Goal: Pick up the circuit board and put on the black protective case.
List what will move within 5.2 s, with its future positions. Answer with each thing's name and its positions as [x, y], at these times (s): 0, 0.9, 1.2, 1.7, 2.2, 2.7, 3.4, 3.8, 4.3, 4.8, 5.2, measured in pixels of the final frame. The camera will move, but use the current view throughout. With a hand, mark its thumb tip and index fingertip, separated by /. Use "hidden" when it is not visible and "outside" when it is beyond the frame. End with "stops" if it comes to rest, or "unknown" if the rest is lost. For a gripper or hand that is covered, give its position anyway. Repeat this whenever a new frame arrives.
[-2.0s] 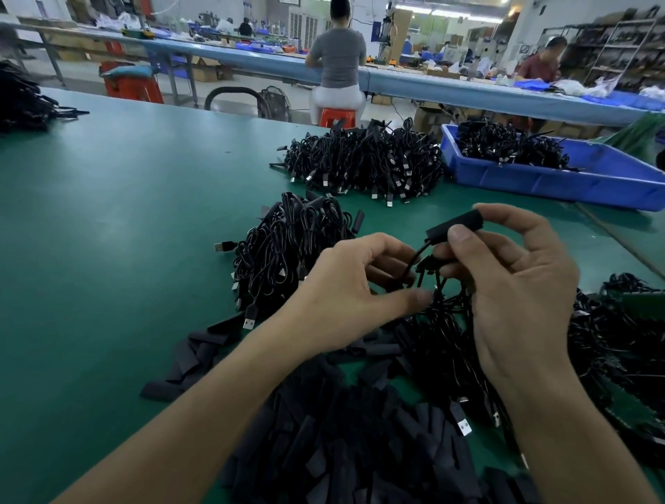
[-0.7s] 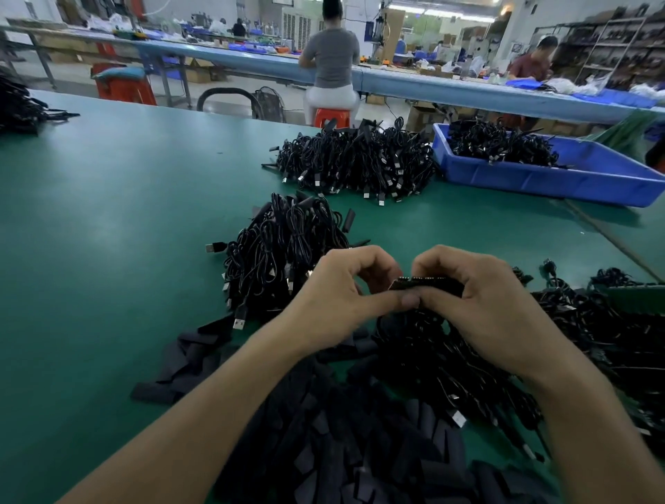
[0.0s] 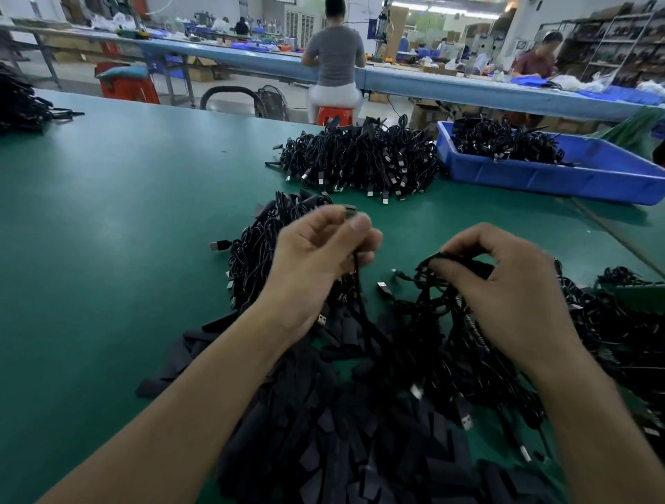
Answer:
circuit board strip with attached black cables: [457, 265] [389, 300] stops
black USB cable with small circuit board: [352, 216] [370, 222] [366, 236] [382, 238] [391, 242] [393, 246] [395, 247] [400, 268] [401, 257] [403, 265] [402, 263]
black protective sleeve: hidden hidden hidden [427, 257] [433, 253] [433, 254] [433, 255] [433, 273] [443, 263] [443, 267] [430, 264]
left hand: [367, 227]/[373, 229] [352, 224]/[363, 218] [355, 229]/[363, 215] [372, 238]/[367, 239] [379, 239]/[379, 244] [380, 243]/[380, 248] [383, 247]/[380, 253] [396, 265]/[393, 263] [385, 255]/[382, 272] [388, 267]/[385, 282] [387, 267]/[386, 282]
right hand: [428, 262]/[440, 262] [350, 349]/[346, 335] [350, 316]/[349, 323] [403, 261]/[401, 236] [414, 247]/[412, 235] [415, 252]/[411, 232] [411, 252]/[411, 229] [409, 281]/[399, 255] [421, 264]/[414, 247] [420, 265]/[413, 254] [410, 266]/[413, 231]

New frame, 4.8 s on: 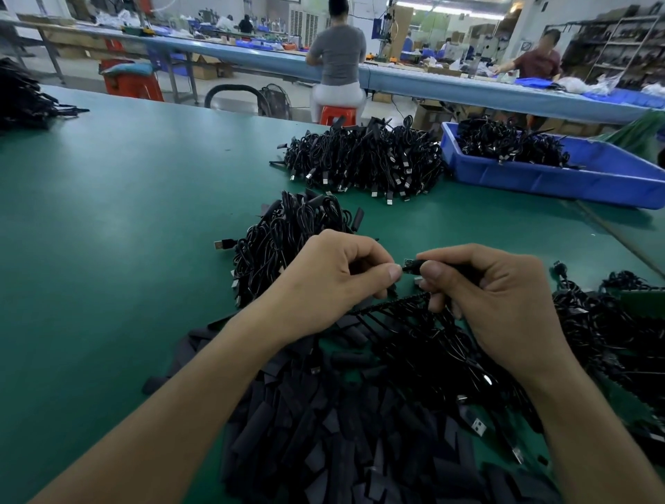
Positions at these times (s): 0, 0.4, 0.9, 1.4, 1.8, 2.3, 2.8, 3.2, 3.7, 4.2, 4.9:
circuit board strip with attached black cables: [395, 302] [395, 302] [395, 302] [395, 302] [395, 302] [380, 311] [413, 289] [429, 280] [430, 292] [468, 256] [399, 300]
black USB cable with small circuit board: [409, 267] [408, 266] [404, 250] [407, 246] [413, 257] [308, 197] [318, 207] hidden hidden hidden hidden
black protective sleeve: [449, 270] [437, 267] [422, 233] [429, 230] [464, 227] hidden hidden hidden hidden hidden hidden
black USB cable with small circuit board: hidden hidden hidden hidden hidden hidden [377, 288] [397, 278] [400, 293] [356, 215] [340, 202]
left hand: [394, 269]/[391, 284] [392, 269]/[392, 285] [396, 254]/[399, 275] [400, 256]/[405, 269] [408, 291]/[396, 264] [330, 187]/[304, 193] [350, 194]/[322, 198] [404, 291]/[385, 283] [404, 308]/[388, 303] [368, 230]/[368, 232] [334, 202]/[333, 167]
right hand: [426, 268]/[419, 257] [416, 269]/[420, 234] [418, 245]/[444, 200] [412, 242]/[442, 204] [453, 227]/[491, 208] [357, 332]/[344, 296] [399, 287]/[392, 284] [411, 284]/[410, 279] [413, 303]/[409, 302] [452, 255]/[455, 248] [353, 348]/[309, 313]

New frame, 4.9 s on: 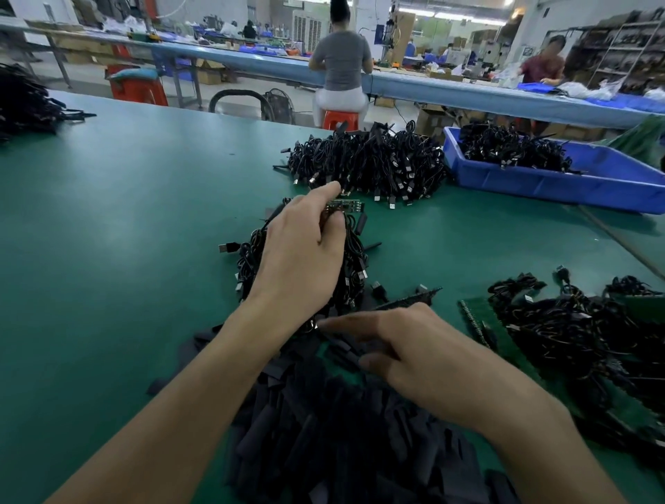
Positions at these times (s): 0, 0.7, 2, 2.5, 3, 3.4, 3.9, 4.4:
black USB cable with small circuit board: [345, 207] [355, 213] [401, 243] [409, 247] [411, 249] [409, 267] [413, 268] [407, 275]
black protective sleeve: hidden hidden [451, 247] [457, 252] [451, 257] [447, 270] [448, 270] [437, 276]
left hand: [339, 207]/[338, 173] [346, 218]/[351, 213] [379, 248]/[387, 240] [388, 251]/[393, 245] [392, 254]/[397, 252] [395, 268]/[403, 262] [405, 274]/[399, 261] [402, 279]/[396, 261]
right hand: [357, 352]/[313, 317] [360, 425]/[341, 373] [445, 247]/[436, 229] [429, 253]/[437, 234] [422, 261]/[433, 236] [425, 284]/[420, 257] [428, 282]/[424, 259] [419, 288]/[414, 262]

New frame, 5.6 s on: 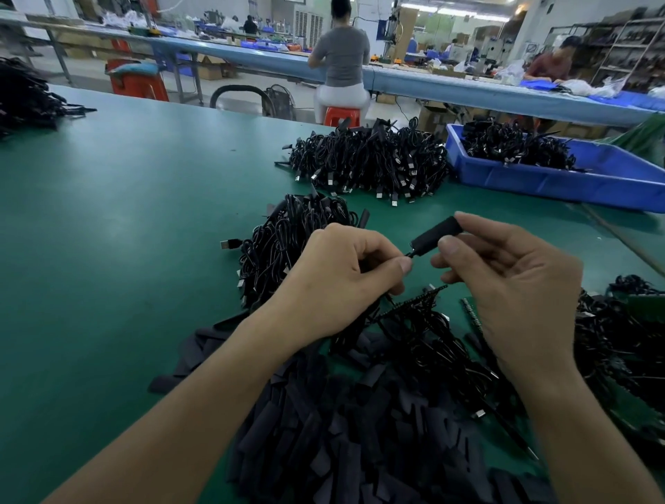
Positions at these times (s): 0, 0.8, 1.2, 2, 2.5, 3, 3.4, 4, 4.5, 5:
circuit board strip with attached black cables: [410, 302] [410, 302] [410, 302] [427, 278] [432, 283] [422, 285] [424, 278] [441, 280] [483, 260] [390, 306]
black USB cable with small circuit board: [412, 254] [416, 246] [383, 228] hidden hidden hidden hidden hidden hidden hidden
black protective sleeve: [436, 236] [440, 226] [449, 204] hidden hidden hidden hidden hidden hidden hidden
black USB cable with small circuit board: hidden hidden hidden hidden [411, 277] [408, 278] [411, 270] [402, 247] [352, 191] [374, 213]
left hand: [404, 261]/[402, 281] [414, 263]/[413, 266] [395, 261]/[386, 236] [398, 218]/[378, 234] [425, 289]/[409, 291] [418, 290]/[407, 295] [424, 285]/[404, 281] [409, 256]/[406, 267] [368, 178]/[379, 169] [361, 220]/[373, 217]
right hand: [441, 240]/[459, 211] [427, 236]/[470, 193] [458, 228]/[487, 191] [415, 280]/[421, 281] [417, 290]/[408, 292] [418, 295]/[405, 293] [417, 286]/[413, 283] [435, 272]/[429, 268] [464, 261]/[474, 231] [379, 361]/[372, 332]

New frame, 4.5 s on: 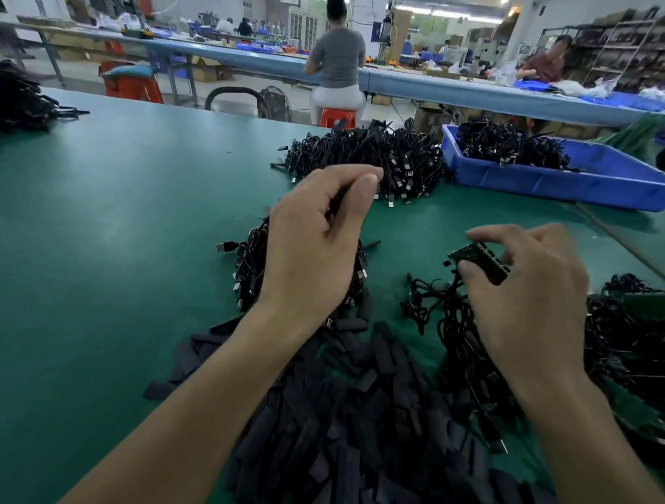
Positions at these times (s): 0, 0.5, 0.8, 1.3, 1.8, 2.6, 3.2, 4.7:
circuit board strip with attached black cables: [480, 261] [378, 322] stops
black USB cable with small circuit board: [348, 192] [370, 215] [376, 221] [395, 240] [399, 248] [405, 244] [407, 240] [407, 267]
black protective sleeve: hidden hidden hidden [419, 287] [451, 255] [448, 254] [445, 250] [439, 272]
left hand: [364, 180]/[375, 170] [357, 221]/[369, 218] [365, 226]/[371, 219] [381, 235]/[388, 236] [384, 235]/[388, 229] [384, 233]/[388, 240] [385, 237]/[390, 245] [401, 272]/[397, 270]
right hand: [461, 262]/[471, 232] [377, 364]/[370, 334] [372, 369]/[379, 337] [413, 282]/[429, 284] [431, 263]/[433, 228] [429, 252]/[431, 232] [426, 254]/[438, 219] [422, 276]/[418, 250]

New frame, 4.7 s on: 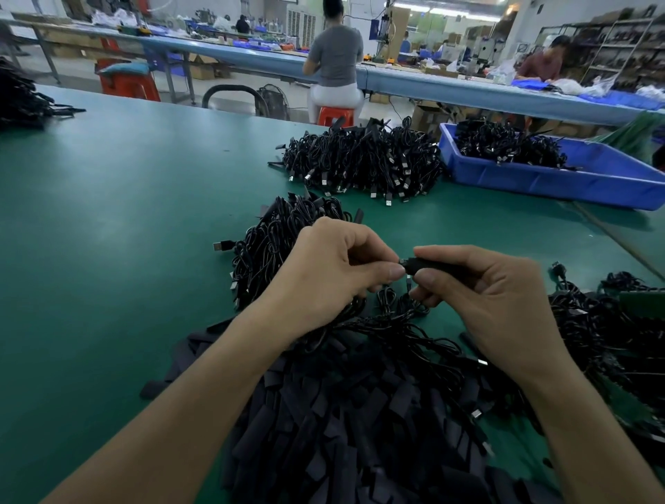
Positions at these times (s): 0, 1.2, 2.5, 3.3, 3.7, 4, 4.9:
circuit board strip with attached black cables: [376, 321] [376, 321] [376, 321] [414, 275] [414, 274] [421, 279] [473, 270]
black USB cable with small circuit board: [405, 265] [404, 255] [378, 221] hidden hidden hidden hidden
black protective sleeve: [436, 270] [424, 237] [442, 181] hidden hidden hidden hidden
black USB cable with small circuit board: hidden hidden hidden hidden [388, 270] [397, 275] [328, 186]
left hand: [399, 271]/[395, 268] [395, 263]/[378, 244] [379, 244]/[373, 240] [393, 260]/[385, 251] [405, 283]/[384, 276] [411, 288]/[397, 289] [339, 173]/[357, 160]
right hand: [420, 274]/[416, 248] [413, 247]/[450, 199] [461, 221]/[501, 185] [398, 277]/[401, 276] [401, 277]/[407, 273] [409, 287]/[409, 283] [420, 268]/[412, 250]

